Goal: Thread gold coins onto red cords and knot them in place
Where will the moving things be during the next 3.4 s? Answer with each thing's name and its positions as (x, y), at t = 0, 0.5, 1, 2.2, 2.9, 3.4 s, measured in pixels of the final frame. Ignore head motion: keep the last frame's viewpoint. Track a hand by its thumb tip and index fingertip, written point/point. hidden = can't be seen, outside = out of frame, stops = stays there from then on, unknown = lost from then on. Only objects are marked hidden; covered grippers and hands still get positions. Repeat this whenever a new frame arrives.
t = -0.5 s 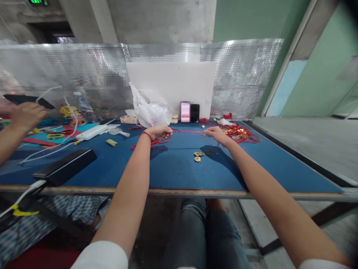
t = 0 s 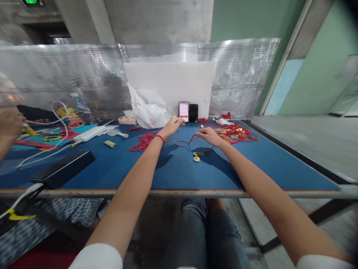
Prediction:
single red cord: (187, 142) (196, 134) (196, 131) (190, 133) (198, 134) (198, 132)
left hand: (183, 121)/(185, 125) (199, 133)/(198, 137) (195, 132)/(194, 136) (193, 128)/(194, 132) (202, 131)/(201, 136) (200, 130)/(198, 135)
right hand: (197, 134)/(198, 139) (198, 132)/(200, 137) (201, 130)/(202, 136) (200, 131)/(198, 129) (198, 127)/(201, 131) (197, 130)/(197, 131)

